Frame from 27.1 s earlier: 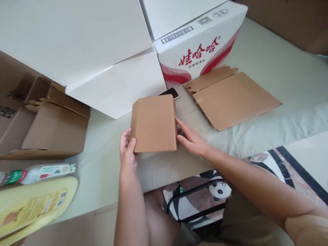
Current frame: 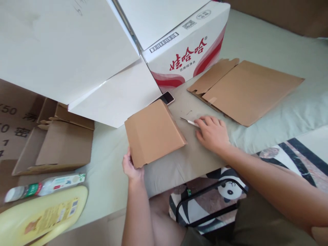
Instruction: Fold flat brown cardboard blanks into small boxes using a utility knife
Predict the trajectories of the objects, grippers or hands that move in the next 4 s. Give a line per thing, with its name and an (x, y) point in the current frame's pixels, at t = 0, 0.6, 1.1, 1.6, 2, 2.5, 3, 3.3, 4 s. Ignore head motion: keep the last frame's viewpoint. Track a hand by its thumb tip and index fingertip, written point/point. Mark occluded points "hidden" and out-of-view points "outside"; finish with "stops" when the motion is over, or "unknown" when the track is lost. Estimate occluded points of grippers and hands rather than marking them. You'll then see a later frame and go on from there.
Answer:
small brown cardboard box: (155, 131) (156, 131) (154, 131) (154, 131) (155, 132) (155, 132) (155, 131) (151, 131) (134, 137)
white utility knife: (195, 124) (191, 127) (192, 141) (195, 149) (197, 156) (208, 163) (191, 124) (191, 124) (191, 133)
right hand: (197, 130)/(195, 124) (191, 130)/(191, 135) (187, 138)/(186, 143) (187, 144)/(193, 151) (192, 151)/(198, 154) (198, 154)/(206, 157) (191, 139)/(188, 133) (181, 148)/(176, 135) (189, 137)/(192, 130)

